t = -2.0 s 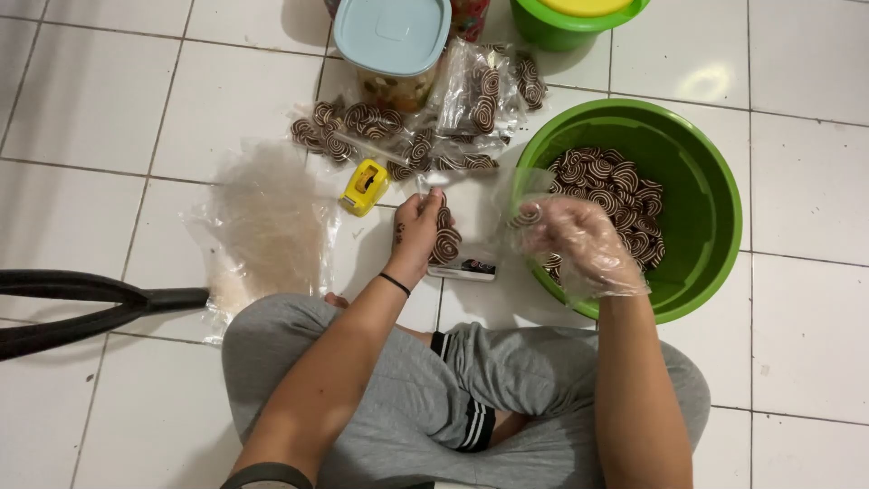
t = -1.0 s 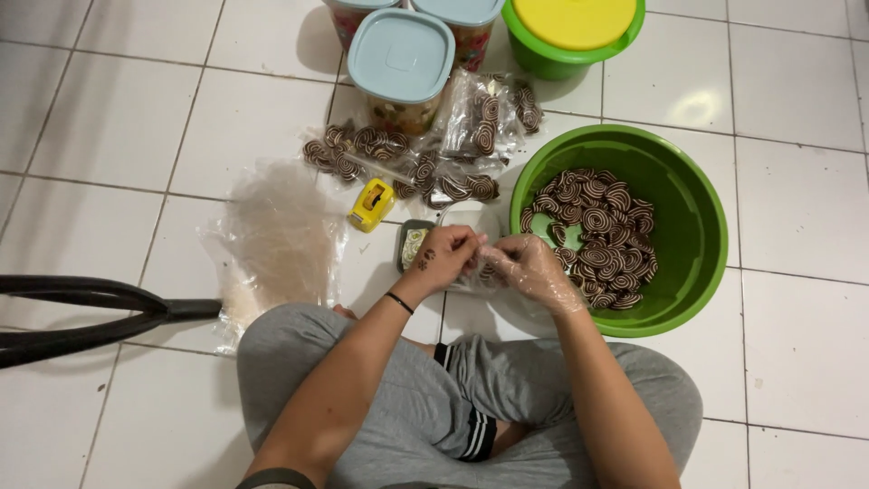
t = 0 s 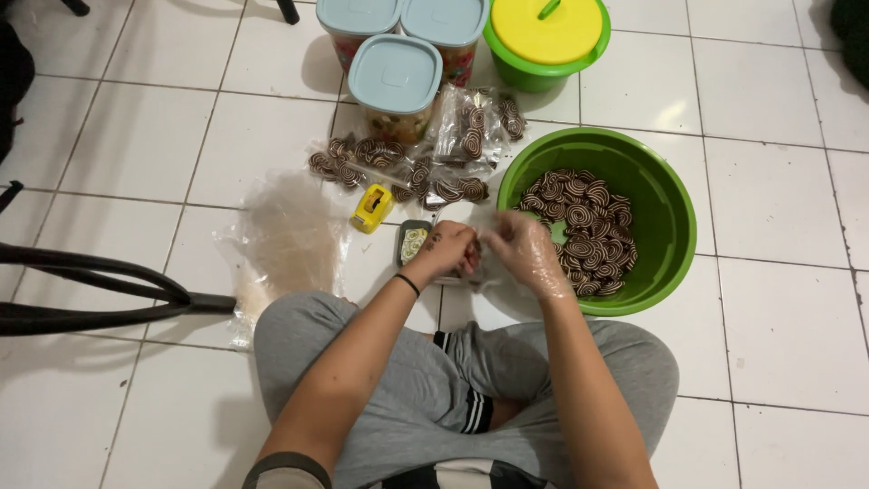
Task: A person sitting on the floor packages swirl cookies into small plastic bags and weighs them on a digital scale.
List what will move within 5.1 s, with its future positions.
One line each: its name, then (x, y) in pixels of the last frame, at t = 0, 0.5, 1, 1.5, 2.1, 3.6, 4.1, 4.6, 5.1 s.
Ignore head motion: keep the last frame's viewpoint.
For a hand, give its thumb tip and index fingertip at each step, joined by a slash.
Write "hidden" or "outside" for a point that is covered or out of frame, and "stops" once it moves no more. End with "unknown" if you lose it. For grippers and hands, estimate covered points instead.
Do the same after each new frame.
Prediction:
clear plastic bag of swirl cookies: (477, 258) (465, 239) (456, 241) (462, 227) (462, 227) (445, 218) (379, 183) (367, 182) (369, 182)
left hand: (473, 230)/(473, 251) (441, 188)/(443, 211) (442, 226)/(440, 225) (440, 193)/(409, 172) (428, 212)/(424, 207) (415, 197)/(396, 191) (339, 164)/(345, 165) (327, 156)/(341, 163) (331, 157)/(344, 164)
right hand: (483, 239)/(490, 222) (480, 233)/(480, 230) (521, 204)/(521, 200) (517, 239)/(519, 233) (517, 238)/(517, 235) (456, 220)/(460, 223) (442, 177)/(435, 178) (423, 250)/(428, 248) (424, 240)/(425, 245)

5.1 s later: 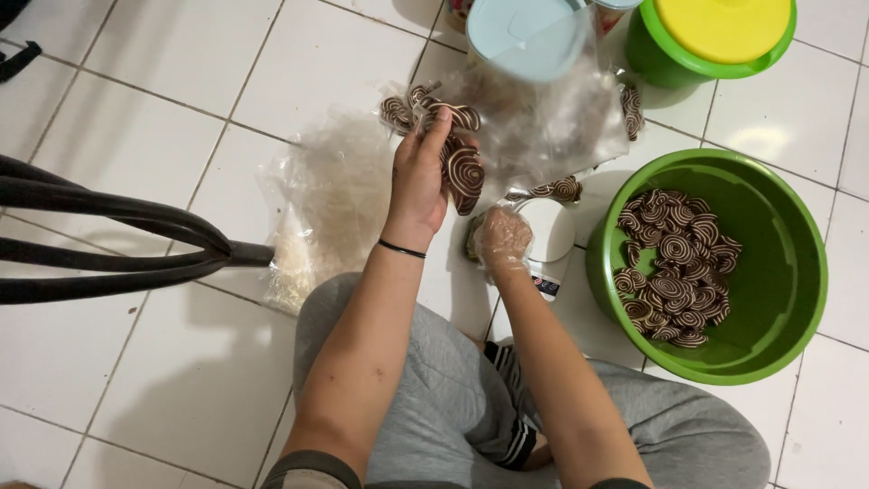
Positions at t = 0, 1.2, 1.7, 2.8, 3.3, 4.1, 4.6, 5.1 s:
clear plastic bag of swirl cookies: (478, 153) (498, 174) (528, 221) (514, 222) (500, 194) (566, 277) (571, 273) (583, 281)
small square paper label: hidden (602, 191) (584, 218) (517, 208) (537, 239) (567, 286) (565, 276) (579, 285)
left hand: (444, 111)/(452, 122) (463, 133)/(467, 139) (515, 178)/(516, 182) (515, 172)/(511, 196) (460, 151)/(479, 180) (563, 241)/(565, 255) (550, 225)/(548, 249) (572, 231)/(555, 259)
right hand: (491, 221)/(490, 226) (609, 193)/(612, 194) (579, 219)/(589, 216) (536, 222)/(539, 206) (558, 274)/(577, 200) (629, 261)/(616, 249) (617, 254)/(611, 260) (691, 247)/(687, 244)

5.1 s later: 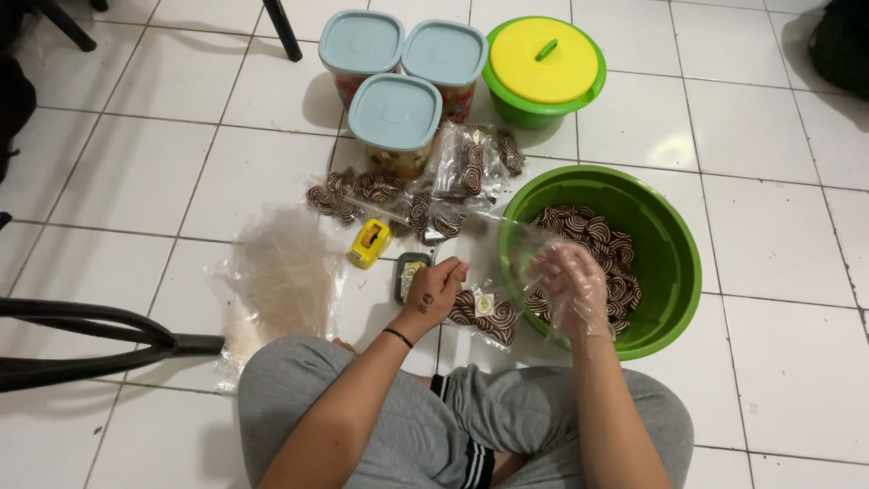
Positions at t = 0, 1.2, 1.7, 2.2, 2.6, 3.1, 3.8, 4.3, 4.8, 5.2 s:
left hand: (462, 260)/(460, 286) (460, 263)/(457, 282) (460, 263)/(471, 266) (457, 264)/(469, 259) (450, 264)/(464, 268) (459, 278)/(465, 269) (465, 297)/(474, 296) (465, 281)/(466, 262) (463, 271)/(462, 259) (458, 268)/(463, 264)
right hand: (562, 249)/(560, 247) (583, 247)/(595, 245) (507, 273)/(510, 268) (509, 276)/(509, 263) (525, 275)/(520, 266) (504, 283)/(511, 257) (472, 311)/(473, 296) (511, 276)/(513, 270) (505, 280)/(509, 273) (516, 279)/(517, 274)

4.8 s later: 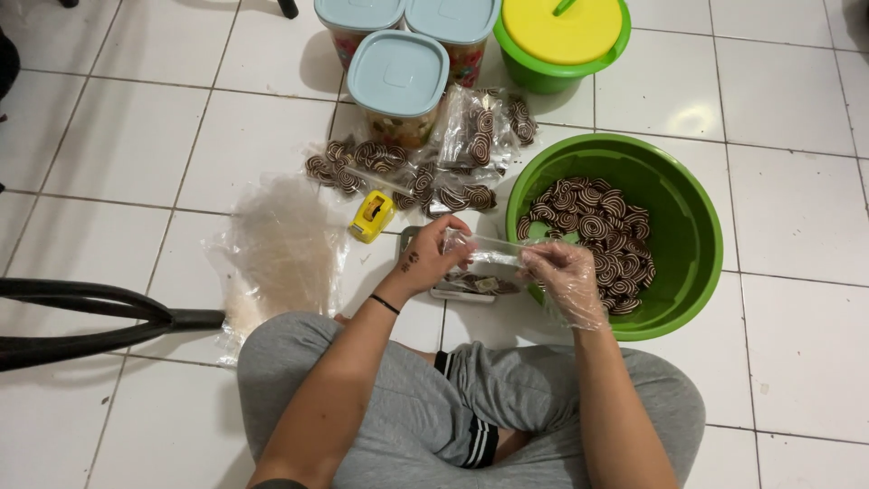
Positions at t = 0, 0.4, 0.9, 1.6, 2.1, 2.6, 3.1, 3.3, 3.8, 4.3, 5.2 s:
clear plastic bag of swirl cookies: (485, 273) (485, 274) (485, 280) (480, 275) (485, 277) (478, 295) (484, 280) stops
left hand: (472, 247)/(472, 234) (467, 243)/(472, 239) (473, 241)/(481, 246) (455, 239)/(471, 235) (468, 262)/(473, 239) (475, 278)/(480, 279) (460, 248)/(473, 238) (452, 244)/(469, 239) (464, 266)/(469, 251) (467, 265)/(473, 266) (457, 245)/(467, 237)
right hand: (517, 256)/(521, 250) (528, 256)/(529, 251) (510, 261)/(510, 257) (542, 270)/(533, 257) (519, 266)/(522, 252) (490, 286)/(489, 278) (535, 266)/(531, 254) (533, 272)/(529, 258) (514, 269)/(516, 258) (510, 268)/(509, 267) (529, 269)/(522, 254)

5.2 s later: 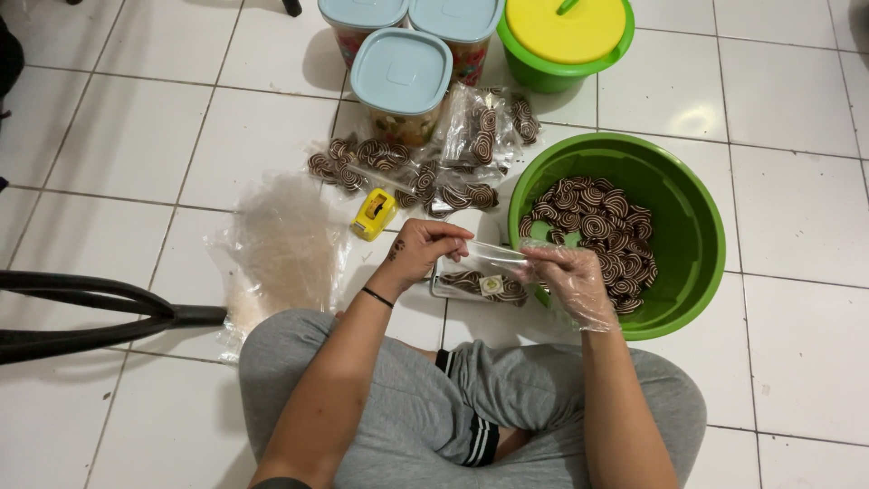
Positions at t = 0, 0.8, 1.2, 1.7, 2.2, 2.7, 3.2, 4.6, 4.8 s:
clear plastic bag of swirl cookies: (486, 278) (484, 280) (481, 278) (488, 278) (481, 278) (463, 304) (394, 293) (370, 284) (369, 280)
small square paper label: (492, 285) (488, 283) (487, 282) (488, 279) (479, 281) (458, 306) (399, 299) hidden hidden
left hand: (459, 243)/(469, 235) (472, 275)/(476, 267) (466, 263)/(470, 261) (458, 243)/(466, 239) (459, 264)/(467, 247) (456, 290)/(459, 289) (387, 249)/(383, 233) (352, 235)/(354, 239) (351, 238)/(351, 241)
right hand: (531, 267)/(523, 252) (506, 275)/(503, 262) (507, 269)/(510, 263) (530, 262)/(526, 254) (510, 270)/(508, 252) (473, 302)/(471, 291) (415, 289)/(412, 281) (369, 258)/(362, 255) (363, 257)/(364, 252)

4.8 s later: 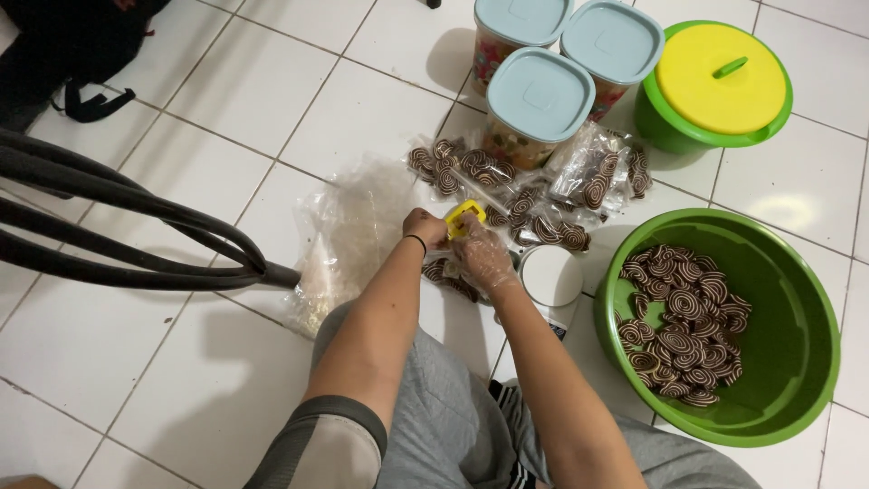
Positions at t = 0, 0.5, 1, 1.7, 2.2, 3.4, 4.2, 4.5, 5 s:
clear plastic bag of swirl cookies: (451, 277) (450, 274) (452, 278) (454, 267) (564, 309) (598, 302) (610, 315) stops
small square paper label: hidden hidden hidden (459, 273) (565, 316) (597, 310) hidden hidden hidden
left hand: (440, 229)/(436, 231) (441, 230)/(438, 232) (439, 232)/(434, 233) (468, 232)/(466, 221) (559, 285)/(567, 262) (580, 253)/(578, 247) (599, 293)/(613, 251) (595, 292)/(603, 247) (602, 291)/(584, 245)
right hand: (453, 253)/(454, 248) (450, 251)/(447, 245) (460, 250)/(456, 251) (475, 261)/(474, 262) (586, 304)/(585, 291) (620, 300)/(622, 295) (621, 299)/(615, 289) (622, 302)/(618, 288) (621, 309)/(615, 298)

